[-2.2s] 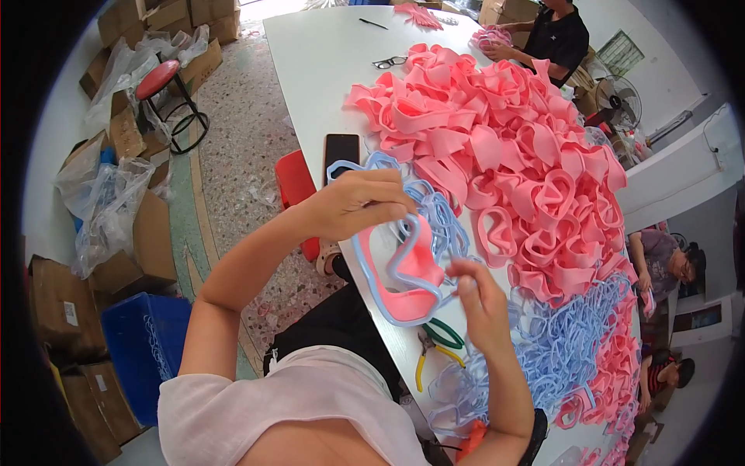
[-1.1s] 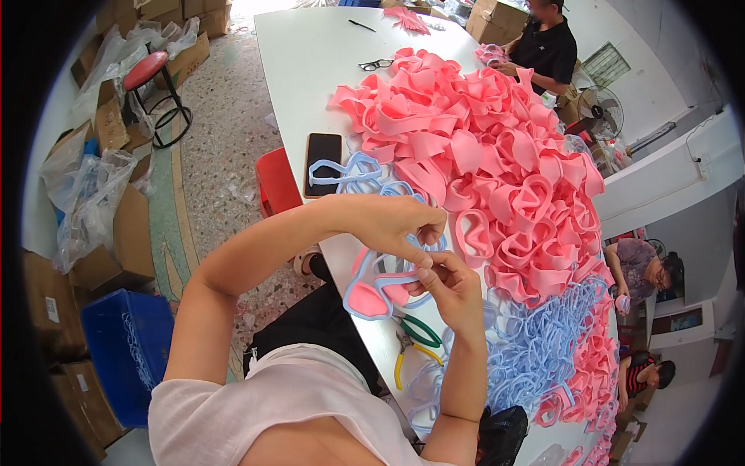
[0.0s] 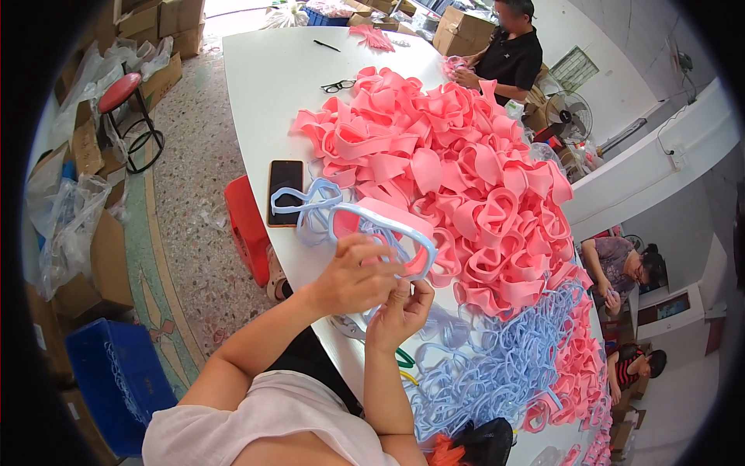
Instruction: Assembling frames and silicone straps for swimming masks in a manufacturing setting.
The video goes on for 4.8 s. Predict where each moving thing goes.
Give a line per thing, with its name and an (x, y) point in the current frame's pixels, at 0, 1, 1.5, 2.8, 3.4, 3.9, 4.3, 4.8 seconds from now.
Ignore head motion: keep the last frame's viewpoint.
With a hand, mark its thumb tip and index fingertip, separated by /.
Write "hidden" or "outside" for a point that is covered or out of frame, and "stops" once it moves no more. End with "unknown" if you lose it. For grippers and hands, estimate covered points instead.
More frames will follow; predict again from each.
assembled pink and blue swimming mask: (382, 239) (392, 279) (431, 301) hidden hidden hidden hidden hidden
pink silicone mask skirt: (445, 256) (445, 256) (445, 256) (445, 256) (446, 258) (397, 288) (393, 309) (393, 326)
thin light blue inner mask frame: hidden hidden hidden (392, 286) (388, 268) (375, 280) (373, 306) (389, 318)
left hand: (388, 282)/(395, 280) (354, 299)/(349, 280) (375, 263)/(373, 255) (376, 280)/(382, 262) (348, 230)/(362, 241) (325, 264)/(337, 275) (330, 276)/(344, 283) (365, 284)/(366, 284)
right hand: (404, 282)/(410, 281) (455, 309)/(463, 275) (460, 313)/(477, 318) (420, 281)/(418, 266) (445, 272)/(450, 267) (418, 319)/(408, 301) (401, 324)/(407, 307) (404, 340)/(412, 313)

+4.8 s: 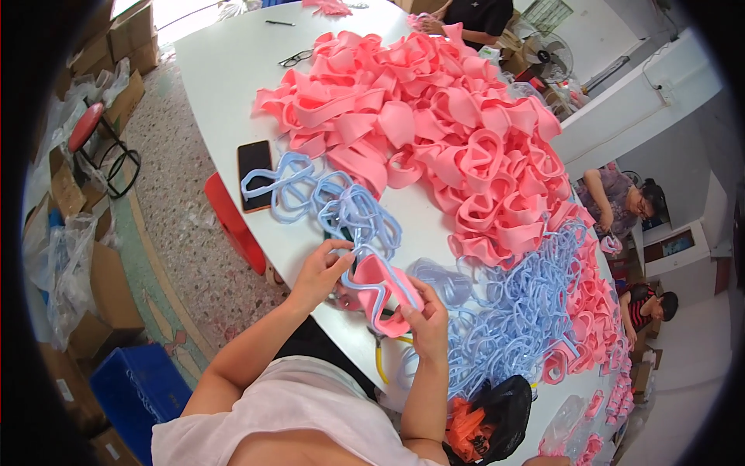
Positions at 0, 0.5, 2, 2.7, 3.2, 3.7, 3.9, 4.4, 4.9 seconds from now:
pink silicone mask skirt: (384, 294) (381, 295) (378, 289) (389, 300) (380, 293) (379, 290) (380, 291) (373, 304) (376, 311)
thin light blue inner mask frame: (380, 285) (382, 289) (379, 283) (388, 292) (381, 285) (380, 287) (381, 288) (372, 296) (373, 301)
left hand: (349, 254)/(351, 253) (353, 283)/(360, 260) (350, 264)/(357, 250) (346, 263)/(356, 251) (335, 259)/(343, 246) (336, 265)/(344, 251) (338, 266)/(345, 252) (354, 281)/(358, 269) (358, 285)/(360, 273)
right hand: (397, 307)/(403, 277) (410, 321)/(413, 282) (423, 295)/(422, 285) (456, 314)/(398, 277) (456, 321)/(431, 274) (414, 300)/(421, 283) (411, 296)/(422, 282) (407, 293)/(413, 282) (394, 293)/(409, 287)

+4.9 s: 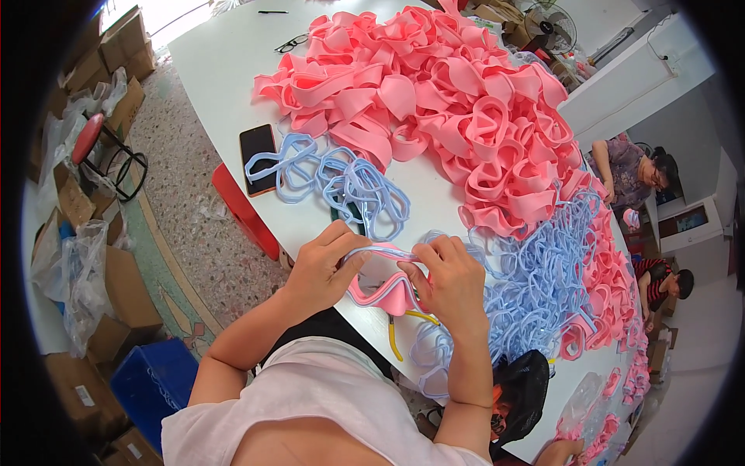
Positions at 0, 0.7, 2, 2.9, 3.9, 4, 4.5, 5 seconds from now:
pink silicone mask skirt: (387, 283) (386, 286) (378, 268) (375, 275) (375, 260) (370, 263) (356, 253) (379, 258)
thin light blue inner mask frame: (383, 273) (387, 278) (378, 262) (374, 270) (375, 258) (370, 260) (358, 251) (382, 254)
clear mask lens: hidden hidden (376, 261) (366, 267) (376, 250) (372, 252) (363, 248) (383, 249)
left hand: (367, 257)/(368, 245) (364, 308)/(380, 247) (377, 308)/(354, 233) (374, 322)/(358, 283) (361, 261)/(374, 237) (367, 262)/(377, 248) (352, 244)/(357, 243) (344, 237)/(348, 199)
right hand: (404, 264)/(419, 257) (419, 274)/(419, 254) (401, 279)/(393, 250) (395, 278)/(391, 251) (395, 256)/(402, 248) (391, 258)/(398, 250) (388, 264)/(395, 251) (417, 267)/(423, 258)

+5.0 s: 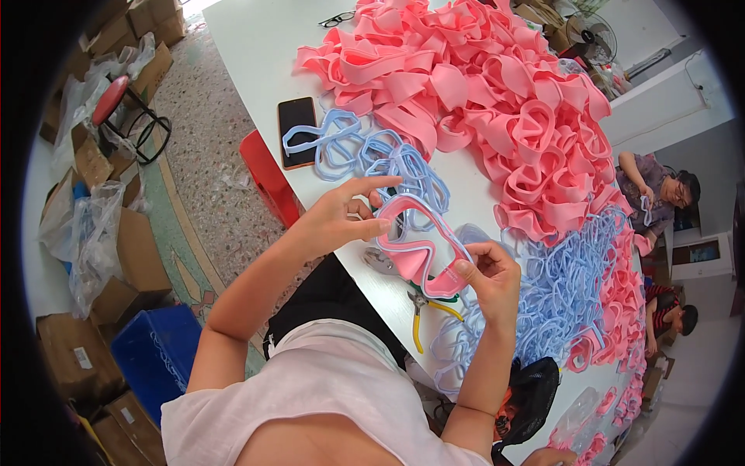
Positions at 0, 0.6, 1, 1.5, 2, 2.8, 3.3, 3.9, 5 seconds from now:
pink silicone mask skirt: (419, 247) (423, 247) (402, 253) (399, 254) (379, 240) (358, 230) (363, 230) (391, 247) (408, 263)
thin light blue inner mask frame: (423, 243) (425, 244) (404, 249) (400, 250) (381, 234) (359, 225) (365, 226) (392, 243) (406, 260)
clear mask lens: (424, 239) (426, 240) (406, 244) (405, 243) (384, 229) (364, 220) (368, 220) (395, 236) (407, 257)
light blue outer mask frame: hidden hidden hidden hidden hidden hidden hidden (598, 289) (407, 265)
left hand: (387, 223)/(392, 183) (389, 249)/(402, 200) (377, 273)/(400, 236) (375, 270)/(392, 230) (357, 257)/(360, 209) (327, 248)/(332, 199) (328, 249)/(333, 200) (368, 267)/(366, 219) (395, 288)/(391, 251)
right hand: (455, 261)/(461, 252) (455, 265)/(461, 245) (448, 270)/(460, 244) (436, 283)/(445, 272) (521, 285)/(523, 278) (506, 285)/(511, 283) (543, 261)/(549, 263) (591, 289)/(586, 293) (469, 255)/(467, 240)

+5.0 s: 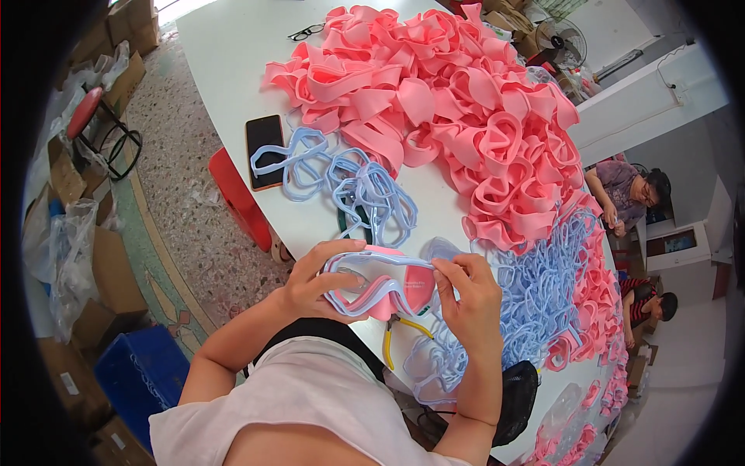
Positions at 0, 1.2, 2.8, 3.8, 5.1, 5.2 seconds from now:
pink silicone mask skirt: (380, 283) (380, 287) (316, 249) (312, 264) (307, 250) (290, 239)
thin light blue inner mask frame: (377, 281) (380, 294) (317, 259) (311, 274) hidden hidden
clear mask lens: (378, 277) hidden hidden hidden hidden (292, 237)
light blue outer mask frame: (378, 285) (380, 299) (319, 265) (313, 279) (309, 263) (291, 242)
green-handled pliers: hidden hidden (379, 283) (387, 268) (384, 256) (398, 262)
left hand: (368, 307)/(362, 274) (370, 310)/(378, 279) (300, 266)/(298, 248) (301, 287)/(300, 266) (293, 257)/(291, 240) (273, 239)/(270, 226)
right hand: (439, 273)/(436, 259) (390, 306)/(397, 284) (404, 295)/(401, 278) (437, 257)/(430, 240) (431, 259)/(432, 244) (426, 277)/(434, 260)

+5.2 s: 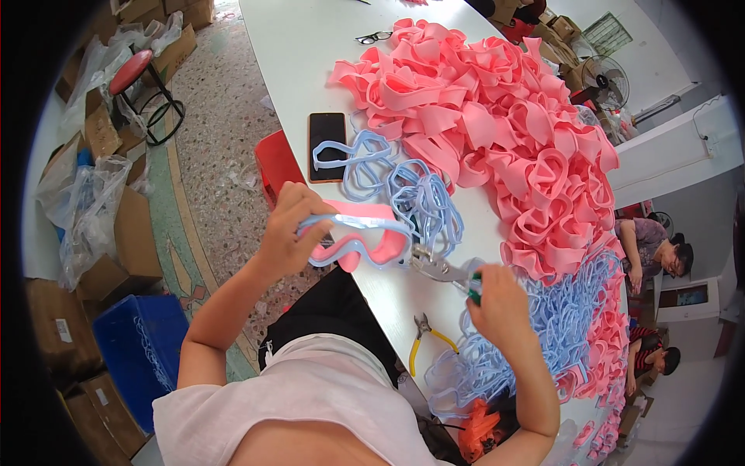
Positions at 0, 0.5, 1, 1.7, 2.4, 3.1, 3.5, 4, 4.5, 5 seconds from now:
pink silicone mask skirt: (354, 235) (371, 261) (397, 272) (413, 259) (404, 276) (400, 273) (381, 264) (356, 275) (360, 300) (357, 300)
clear mask lens: (356, 233) (373, 256) (399, 274) (411, 275) (401, 283) (396, 272) (374, 260) (347, 272) (354, 302) (352, 302)
light blue outer mask frame: (354, 238) (371, 261) (399, 271) (413, 256) (402, 270) (400, 268) (377, 262) (352, 273) (359, 296) (357, 297)
green-handled pliers: (451, 274) (427, 304) (427, 304) (427, 304) (427, 304) (427, 304) (423, 298) (431, 296) (443, 274) (443, 272)
left hand: (336, 232)/(336, 219) (346, 234)/(348, 229) (395, 264)/(404, 247) (401, 258)/(399, 234) (409, 266)/(414, 247) (395, 239)/(395, 229) (369, 210)/(368, 205) (361, 222)/(363, 217) (390, 260)/(392, 255) (389, 262)/(392, 255)
right hand: (468, 292)/(479, 278) (427, 280)/(440, 264) (416, 263)/(415, 245) (434, 267)/(442, 247) (414, 269)/(421, 252) (428, 260)/(432, 243) (446, 315)/(443, 297) (459, 310)/(462, 299) (487, 286)/(482, 265) (488, 280)/(486, 264)

